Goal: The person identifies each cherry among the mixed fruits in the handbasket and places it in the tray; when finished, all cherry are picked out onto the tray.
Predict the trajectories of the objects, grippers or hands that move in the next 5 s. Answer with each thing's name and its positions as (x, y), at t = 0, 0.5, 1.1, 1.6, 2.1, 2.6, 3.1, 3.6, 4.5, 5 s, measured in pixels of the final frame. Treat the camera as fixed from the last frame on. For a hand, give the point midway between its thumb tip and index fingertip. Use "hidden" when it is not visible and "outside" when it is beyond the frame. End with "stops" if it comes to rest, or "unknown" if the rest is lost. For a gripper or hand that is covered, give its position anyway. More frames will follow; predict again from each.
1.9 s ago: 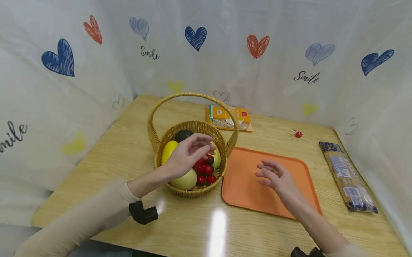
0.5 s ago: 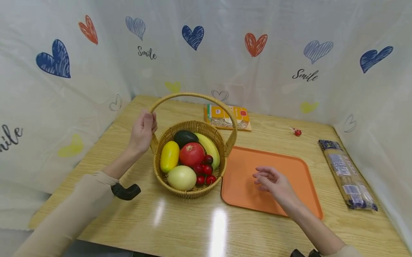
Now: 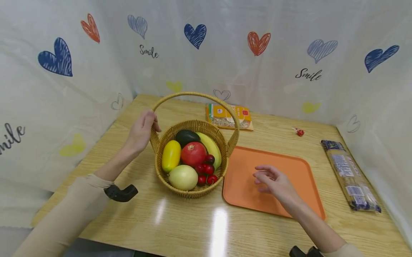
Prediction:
dark red cherry: (209, 170) (209, 170) (209, 170) hidden hidden hidden hidden (221, 159) (252, 152) (244, 159)
right hand: (255, 172) (249, 169) (217, 166) (196, 169) (196, 178) (197, 177) (197, 169) (217, 161) (249, 152) (241, 159)

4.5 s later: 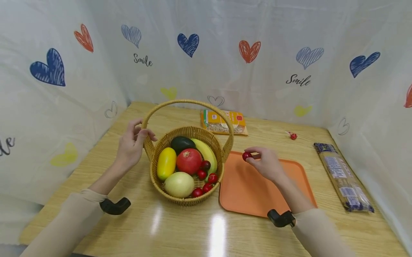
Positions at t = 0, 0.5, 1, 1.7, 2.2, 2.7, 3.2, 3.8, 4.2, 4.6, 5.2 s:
dark red cherry: (247, 156) (239, 164) stops
right hand: (244, 157) (236, 164) (233, 165) (235, 157) (224, 162) (183, 176) (187, 174) (188, 183) (191, 188) (193, 198) (194, 195)

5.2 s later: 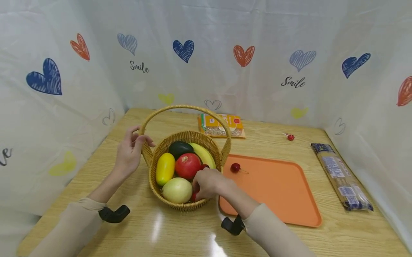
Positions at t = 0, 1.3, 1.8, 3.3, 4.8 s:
red cherry: hidden (217, 169) (249, 163) (259, 171) (259, 170)
right hand: (193, 200) (214, 172) (246, 165) (258, 171) (222, 176)

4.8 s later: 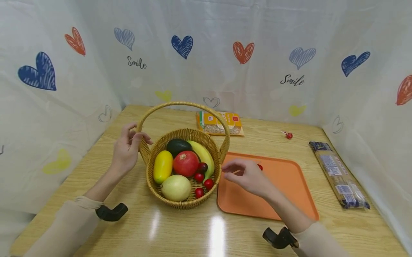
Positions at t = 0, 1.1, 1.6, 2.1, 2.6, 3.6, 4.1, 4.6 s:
red cherry: (199, 192) (199, 192) (199, 192) hidden hidden (198, 174) (221, 167) (252, 160)
right hand: (221, 174) (188, 176) (189, 186) (192, 198) (193, 200) (192, 177) (215, 168) (248, 161)

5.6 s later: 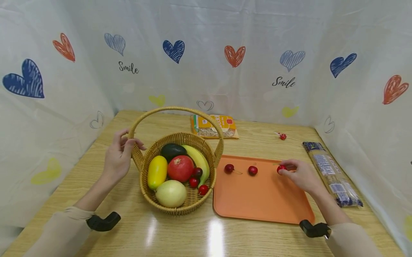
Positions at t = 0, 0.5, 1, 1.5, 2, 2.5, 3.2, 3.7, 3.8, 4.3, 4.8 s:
right hand: (278, 170) (277, 175) (276, 175) (276, 174) (277, 163) (251, 164) (206, 180) (189, 178) stops

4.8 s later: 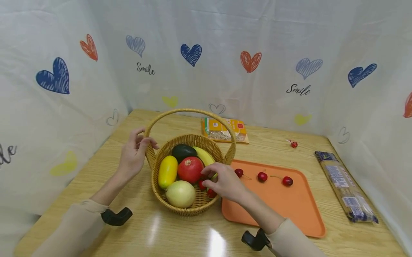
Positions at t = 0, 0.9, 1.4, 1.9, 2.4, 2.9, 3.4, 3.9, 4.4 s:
bright red cherry: (212, 193) (212, 193) (212, 193) (204, 198) (203, 197) (205, 191) (210, 183) (220, 181) (236, 182)
right hand: (200, 180) (200, 187) (208, 194) (202, 203) (201, 201) (199, 193) (205, 184) (214, 182) (231, 183)

